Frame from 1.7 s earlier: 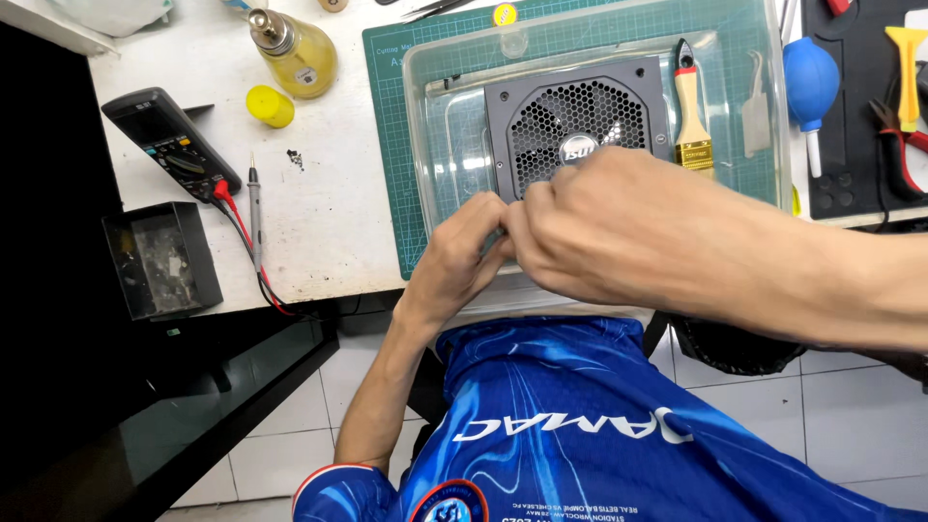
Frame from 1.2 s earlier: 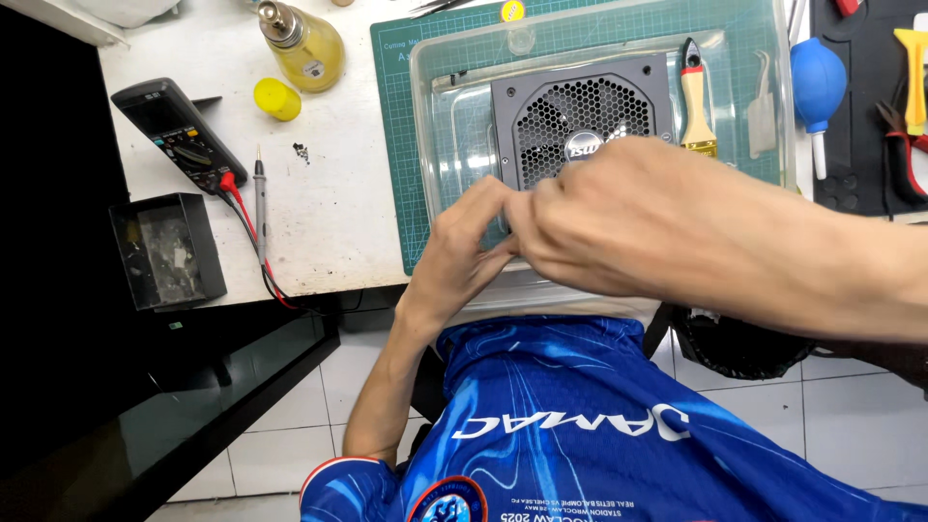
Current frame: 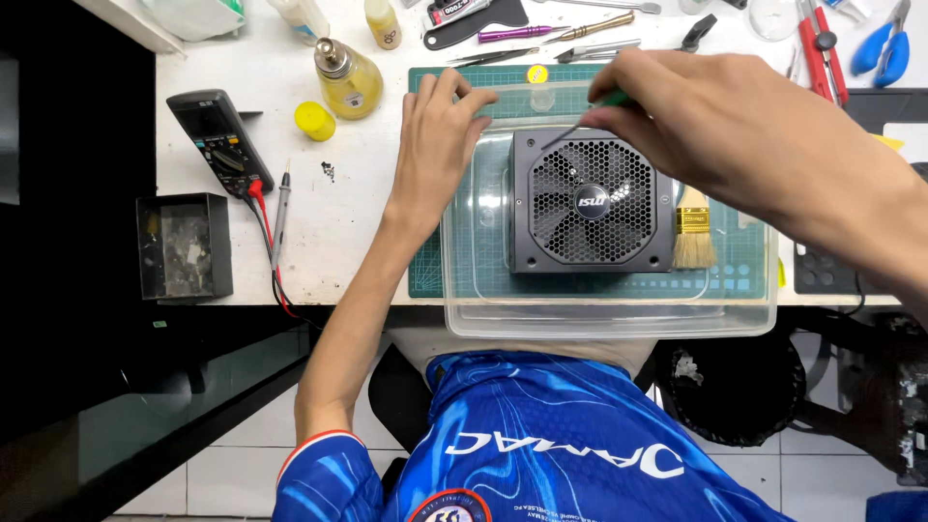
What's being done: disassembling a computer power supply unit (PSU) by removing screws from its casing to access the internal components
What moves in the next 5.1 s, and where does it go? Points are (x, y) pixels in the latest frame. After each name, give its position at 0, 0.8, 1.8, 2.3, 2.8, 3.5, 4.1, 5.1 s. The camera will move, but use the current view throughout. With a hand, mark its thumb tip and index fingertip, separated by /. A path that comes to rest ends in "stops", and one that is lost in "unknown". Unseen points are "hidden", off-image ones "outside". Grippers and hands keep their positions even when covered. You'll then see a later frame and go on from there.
green-handled screwdriver: (597, 110) (564, 90) hidden hidden hidden (552, 115) (569, 147) hidden
left hand: (483, 122)/(493, 96) (545, 133)/(553, 129) (557, 138)/(552, 129) (568, 142)/(550, 134) (547, 134)/(525, 153) (551, 145)/(543, 138) (534, 190)/(549, 172) (532, 212)/(551, 201)
right hand: (594, 128)/(622, 100) (522, 94)/(633, 104) (546, 138)/(552, 91) (564, 97)/(584, 97) (567, 111)/(535, 101) (604, 71)/(563, 83) (554, 164)/(600, 150) (604, 184)/(574, 183)

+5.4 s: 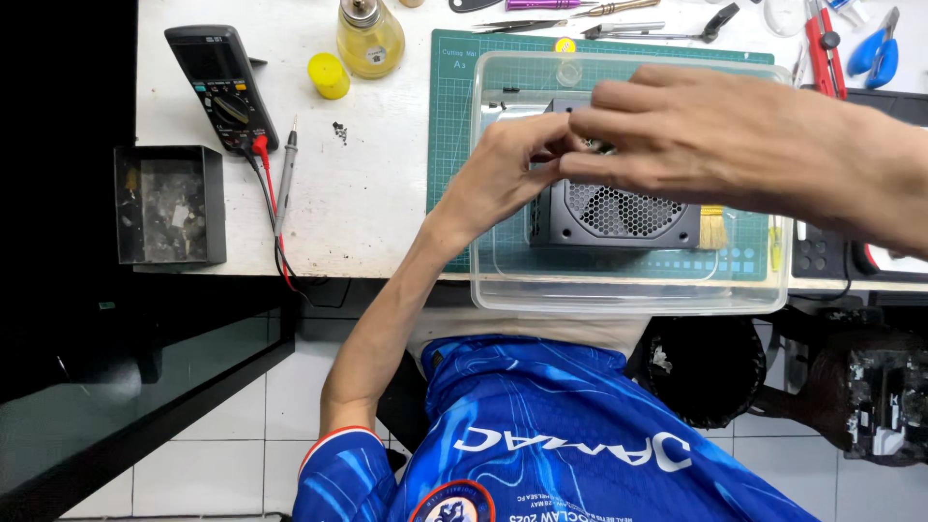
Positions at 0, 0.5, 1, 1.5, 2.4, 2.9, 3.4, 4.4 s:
green-handled screwdriver: hidden hidden hidden hidden (802, 125) (840, 140) (858, 116) hidden
left hand: (585, 166)/(580, 161) (603, 173)/(611, 144) (622, 173)/(603, 126) (615, 183)/(596, 133) (664, 131)/(684, 107) (791, 169)/(781, 170) (736, 167)/(741, 171) (784, 183)/(791, 184)
right hand: (687, 138)/(560, 153) (667, 120)/(574, 123) (639, 117)/(626, 111) (625, 123)/(648, 122) (798, 149)/(808, 108) (820, 159)/(865, 161) (780, 168)/(865, 182) (816, 192)/(838, 206)

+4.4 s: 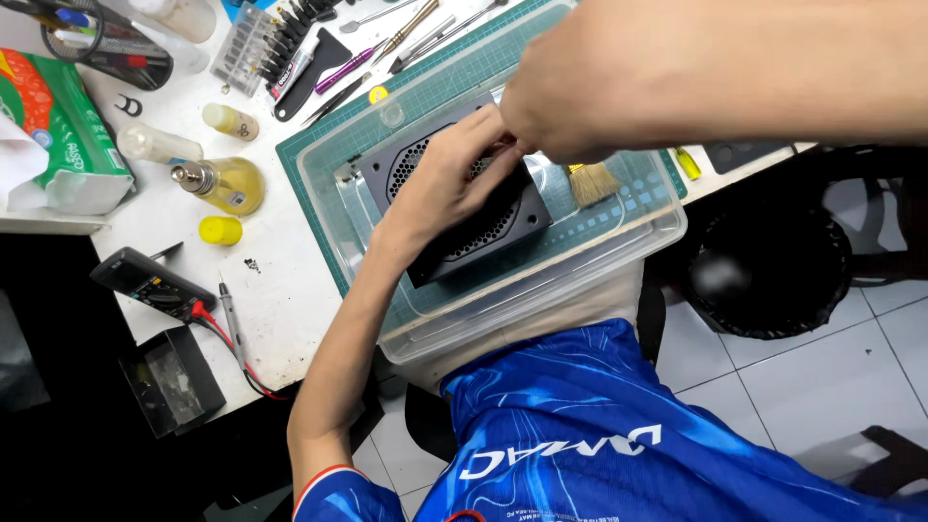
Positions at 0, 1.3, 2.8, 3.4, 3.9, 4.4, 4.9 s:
left hand: (520, 146)/(532, 141) (520, 150)/(509, 129) (507, 152)/(508, 144) (499, 148)/(486, 155) (511, 146)/(500, 116) (521, 150)/(502, 146) (352, 129)/(349, 124)
right hand: (579, 125)/(590, 136) (536, 110)/(483, 112) (522, 75)/(544, 108) (505, 81)/(518, 104) (553, 88)/(524, 107) (563, 96)/(505, 90) (655, 106)/(670, 100)

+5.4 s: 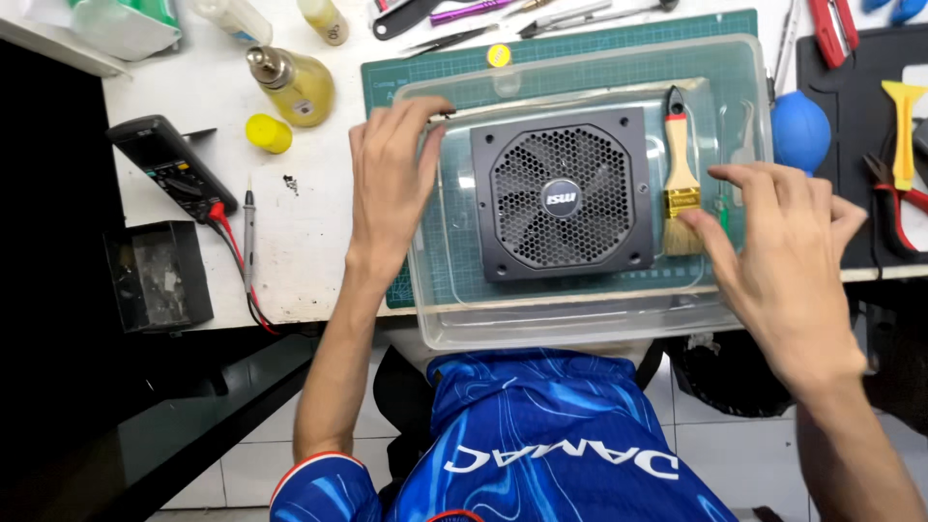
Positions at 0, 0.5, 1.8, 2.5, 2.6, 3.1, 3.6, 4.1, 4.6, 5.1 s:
black MSI power supply unit: (561, 197) (551, 203) (597, 195) (651, 200) (658, 200) (630, 191) (631, 199) (639, 220) (640, 209) (635, 199)
green-handled screwdriver: (724, 203) (724, 203) (724, 203) (724, 203) (724, 203) (757, 193) (809, 178) (733, 43) outside (680, 19)
left hand: (442, 132)/(451, 110) (402, 242)/(398, 200) (557, 231)/(539, 146) (602, 171)/(593, 68) (621, 172)/(614, 55) (593, 162)/(582, 87) (551, 128)/(560, 68) (647, 137)/(671, 99) (669, 87)/(686, 68) (644, 80)/(666, 79)
right hand: (684, 218)/(718, 175) (523, 318)/(435, 181) (614, 305)/(637, 140) (816, 188)/(808, 143) (757, 207)/(733, 203) (704, 199)/(723, 205) (821, 207)/(819, 175) (668, 77)/(733, 23) (676, 4)/outside outside

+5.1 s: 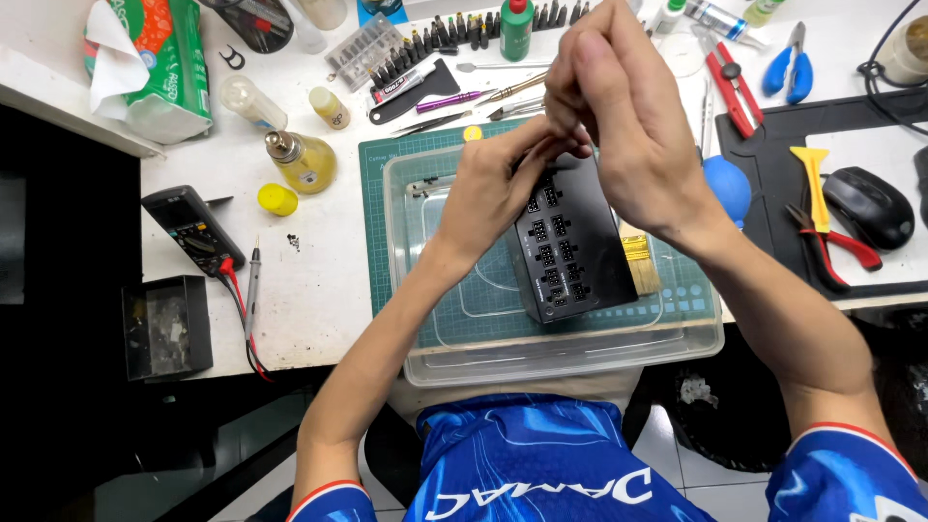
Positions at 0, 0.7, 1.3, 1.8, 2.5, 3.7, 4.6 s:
black MSI power supply unit: (574, 235) (572, 243) (543, 243) (552, 239) (559, 250) (553, 290) (556, 272)
green-handled screwdriver: (578, 105) (564, 129) (611, 185) (635, 215) (635, 215) hidden hidden
left hand: (566, 145)/(582, 144) (564, 148)/(583, 136) (503, 156)/(530, 122) (489, 209)/(502, 176) (563, 334)/(535, 192) (500, 253)/(489, 187) (538, 305)/(500, 183)
right hand: (585, 39)/(573, 81) (573, 64)/(556, 111) (836, 66)/(770, 91) (626, 204)/(629, 206) (526, 336)/(653, 260) (494, 266)/(550, 161) (537, 290)/(544, 150)

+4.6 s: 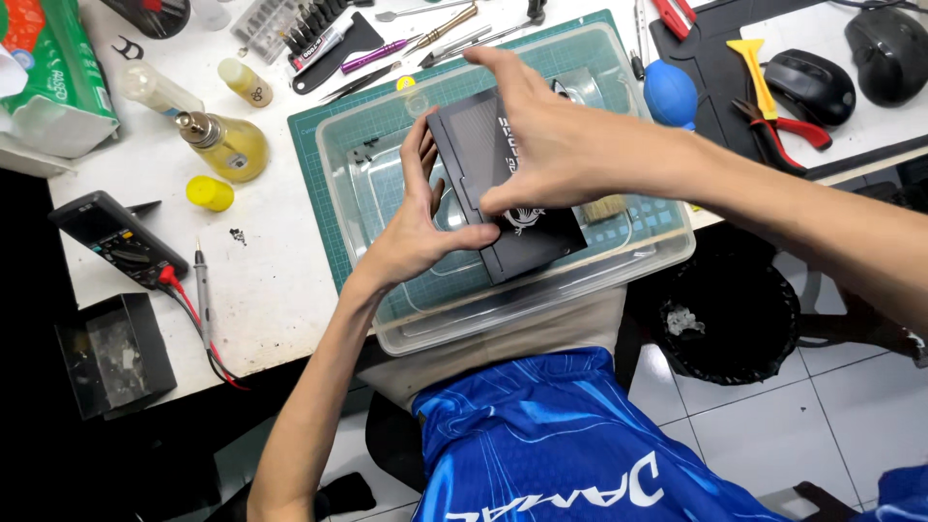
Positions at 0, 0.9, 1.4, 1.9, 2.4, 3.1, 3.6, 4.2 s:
black MSI power supply unit: (505, 183) (508, 174) (507, 168) (509, 162) (511, 167) (511, 166) (515, 164) (493, 176)
green-handled screwdriver: hidden outside outside outside outside outside (502, 1) (495, 24)
left hand: (495, 228)/(431, 109) (444, 104)/(437, 43) (514, 46)/(524, 40) (504, 44)/(520, 38) (505, 60)/(512, 58) (507, 60)/(495, 74) (521, 62)/(485, 68) (512, 32)/(497, 34)
right hand: (491, 211)/(468, 58) outside outside outside outside outside (484, 10)/outside outside

